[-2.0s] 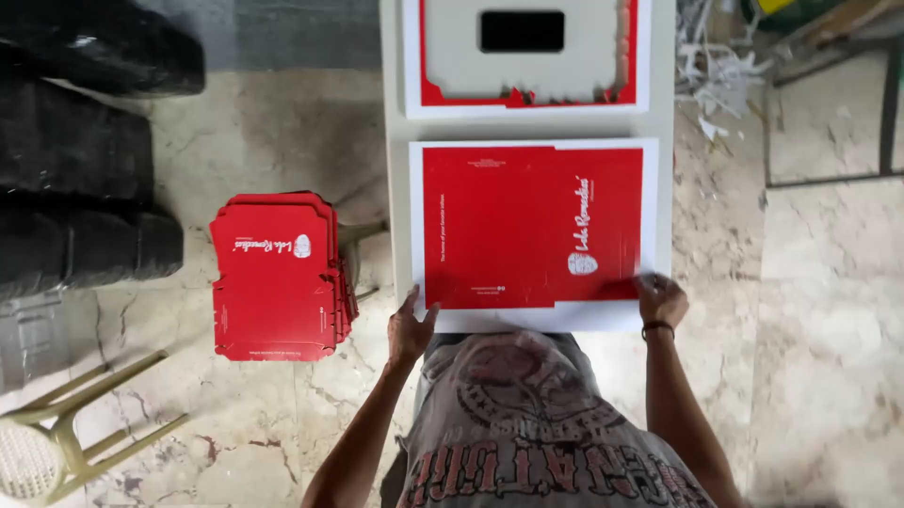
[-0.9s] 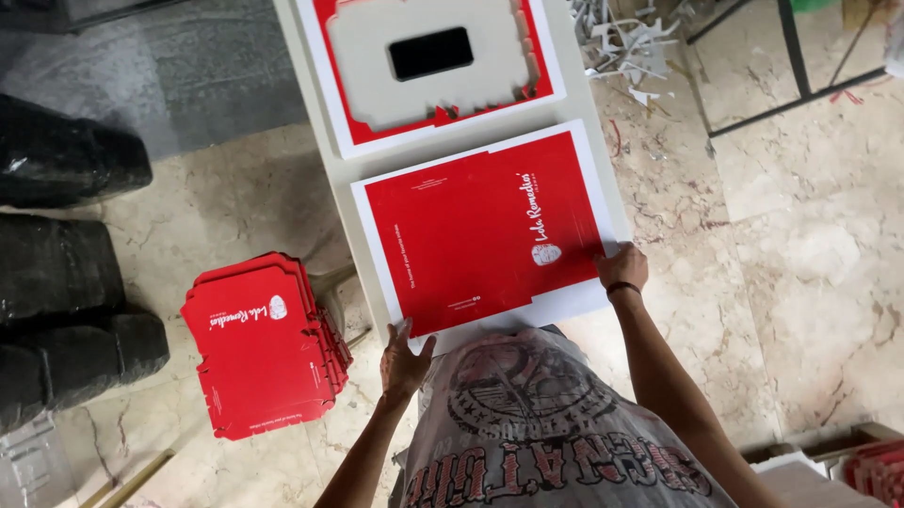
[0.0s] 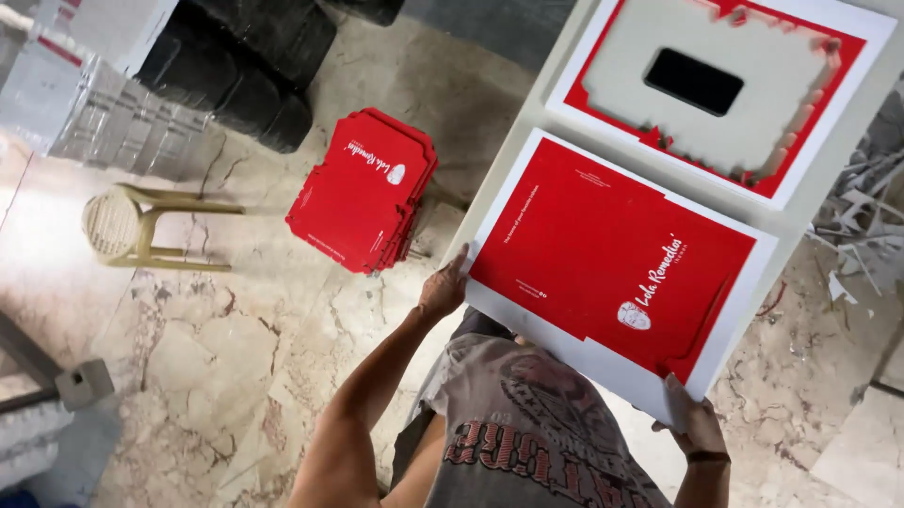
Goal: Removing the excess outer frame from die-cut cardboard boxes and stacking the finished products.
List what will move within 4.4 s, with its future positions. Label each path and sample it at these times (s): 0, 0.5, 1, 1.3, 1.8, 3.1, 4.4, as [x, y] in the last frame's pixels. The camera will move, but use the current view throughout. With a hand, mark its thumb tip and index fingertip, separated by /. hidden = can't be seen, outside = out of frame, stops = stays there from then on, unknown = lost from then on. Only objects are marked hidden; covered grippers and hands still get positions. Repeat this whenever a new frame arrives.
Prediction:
red die-cut box blanks: [610, 264] [564, 281] [578, 287] [633, 267] [646, 257] [582, 281] [584, 283]
white and red cardboard outer frame: [610, 272] [561, 289] [574, 290] [636, 265] [641, 261] [580, 288] [586, 290]
left hand: [467, 277]/[468, 246] [443, 286]/[441, 275] [401, 239]/[432, 240] [456, 119]/[480, 146] [448, 182]/[470, 187] [616, 349]/[682, 319] [616, 323]/[662, 310]
right hand: [669, 374]/[658, 364] [618, 392]/[609, 399] [725, 417]/[730, 402] outside/[901, 350] [866, 401]/[862, 400] [647, 380]/[642, 398] [712, 289]/[721, 305]

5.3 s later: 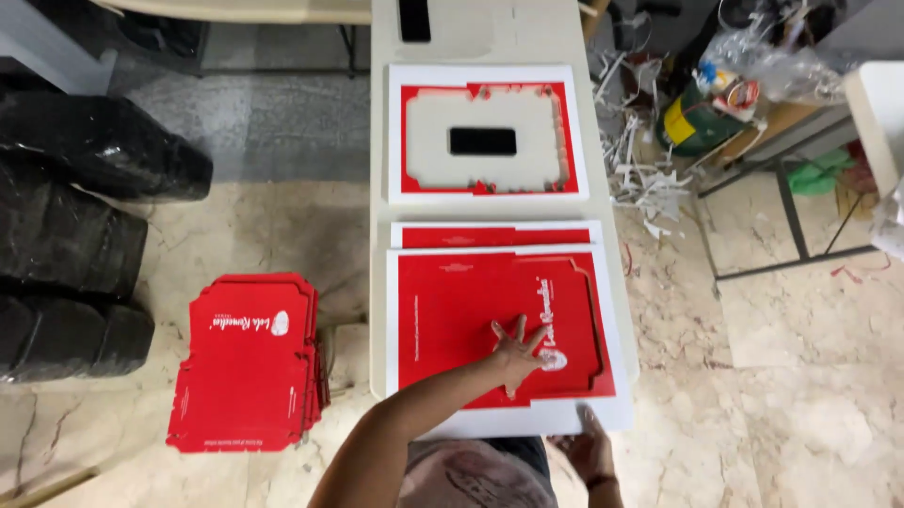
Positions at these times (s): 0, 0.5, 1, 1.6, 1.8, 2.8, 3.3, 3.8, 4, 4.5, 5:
white and red cardboard outer frame: [504, 339] [493, 323] [502, 327] [511, 330] [519, 333] [524, 342] [512, 334] stops
left hand: [509, 396]/[553, 356] [518, 395]/[553, 365] [532, 390]/[567, 352] [529, 387]/[571, 350] [522, 391]/[553, 355] [512, 397]/[535, 360] [454, 414]/[481, 364] [451, 410]/[484, 359] [450, 409]/[486, 358] [448, 411]/[485, 360] [446, 404]/[488, 362]
right hand: [589, 414]/[577, 403] [554, 412]/[563, 419] [583, 402]/[594, 408] [615, 404]/[597, 399] [596, 406]/[590, 400] [575, 417]/[577, 411] [474, 420]/[471, 425] [471, 416]/[484, 413] [473, 410]/[484, 427] [473, 427]/[474, 437] [464, 411]/[483, 415]

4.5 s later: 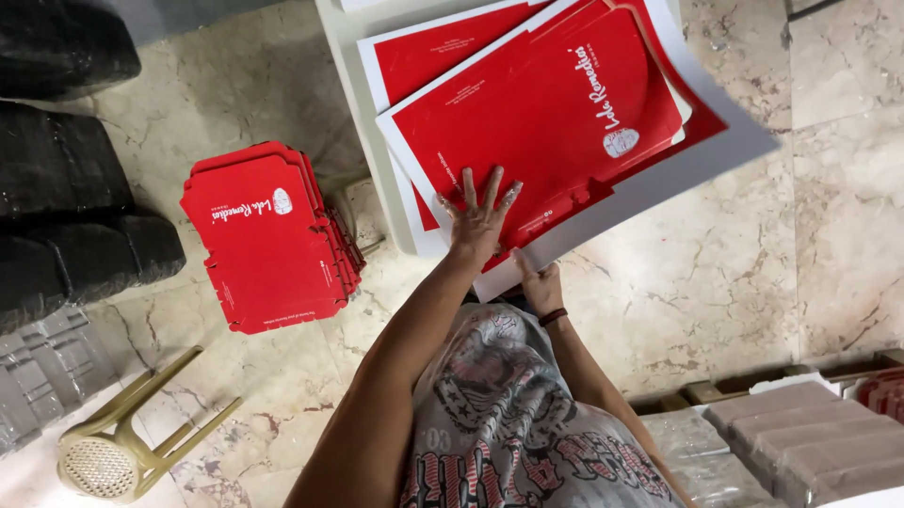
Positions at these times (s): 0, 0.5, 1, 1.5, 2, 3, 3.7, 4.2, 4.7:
red die-cut box blanks: [540, 130] [542, 132] [544, 137] [550, 135] [548, 133] [543, 186] [521, 155] [513, 136] [521, 127]
white and red cardboard outer frame: [558, 138] [554, 142] [558, 146] [563, 142] [557, 146] [555, 181] [524, 147] [517, 130] [526, 114]
left hand: [489, 248]/[520, 186] [485, 242]/[523, 187] [486, 231]/[518, 189] [480, 219]/[507, 143] [474, 210]/[511, 141] [491, 277]/[463, 272] [631, 250]/[613, 261] [601, 218]/[604, 172] [616, 202]/[635, 130]
right hand: [517, 257]/[520, 264] [506, 245]/[526, 244] [526, 255]/[530, 246] [527, 261]/[526, 255] [497, 272]/[499, 263] [639, 204]/[653, 202] [646, 207]/[631, 219] [614, 163]/[645, 164] [632, 165]/[651, 178]

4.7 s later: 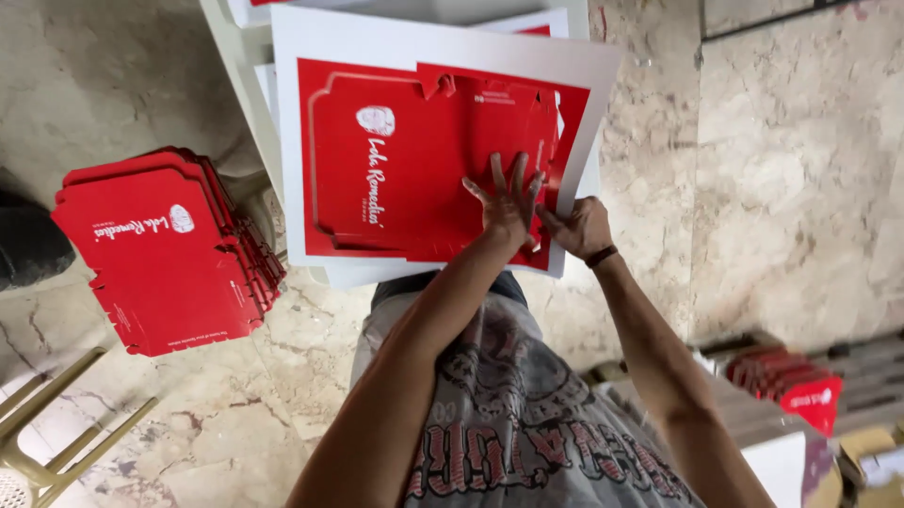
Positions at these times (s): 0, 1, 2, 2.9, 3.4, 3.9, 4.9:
white and red cardboard outer frame: [439, 152] [433, 166] [425, 162] [434, 157] [435, 171] [432, 164] [441, 169]
left hand: [524, 243]/[542, 175] [357, 264]/[314, 250] [530, 229]/[538, 176] [523, 232]/[544, 177] [523, 234]/[542, 179] [533, 225]/[529, 157] [475, 250]/[475, 191]
right hand: [539, 210]/[556, 221] [542, 228]/[556, 239] [564, 212]/[555, 236] [548, 230]/[541, 251] [549, 229]/[544, 255] [543, 239]/[548, 259] [548, 247]/[520, 266]

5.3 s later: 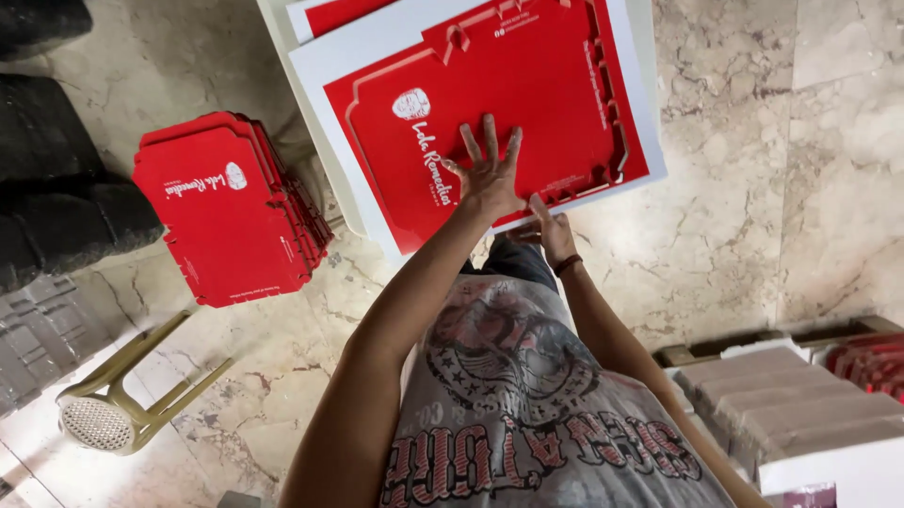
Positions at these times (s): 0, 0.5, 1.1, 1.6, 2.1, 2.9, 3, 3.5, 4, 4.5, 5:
red die-cut box blanks: [483, 110] [485, 114] [485, 115] [485, 115] [494, 118] [494, 131] [496, 130] [487, 133] [483, 113] stops
white and red cardboard outer frame: [480, 104] [483, 107] [483, 108] [485, 110] [495, 114] [494, 120] [497, 120] [488, 120] [474, 84] outside outside
left hand: [516, 204]/[516, 129] [518, 198]/[511, 134] [505, 205]/[505, 130] [490, 200]/[506, 128] [501, 197]/[513, 132] [392, 199]/[339, 205] [396, 205]/[344, 212] [401, 211]/[352, 209] [363, 194]/[317, 183] outside outside
right hand: [531, 191]/[537, 217] [524, 195]/[518, 225] [513, 196]/[508, 231] [520, 206]/[514, 232] [517, 211]/[512, 240] [601, 111]/[635, 89] [608, 93]/[644, 78] [604, 92]/[632, 74] [621, 55]/[655, 16] outside outside

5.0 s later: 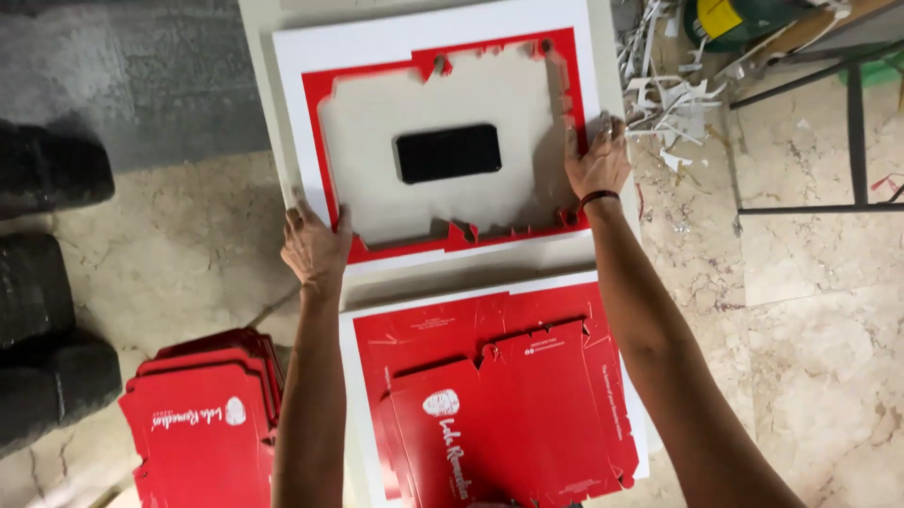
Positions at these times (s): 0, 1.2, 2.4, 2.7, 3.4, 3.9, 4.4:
red die-cut box blanks: [506, 423] [514, 428] [474, 482] outside outside [188, 467] [188, 467]
white and red cardboard outer frame: [446, 138] [465, 191] stops
left hand: [347, 210]/[299, 195] [391, 392]/[336, 354] outside outside outside outside outside/[298, 498]
right hand: [569, 131]/[607, 118] [607, 359]/[629, 324] [556, 480]/[573, 449] outside outside outside/[372, 507] outside

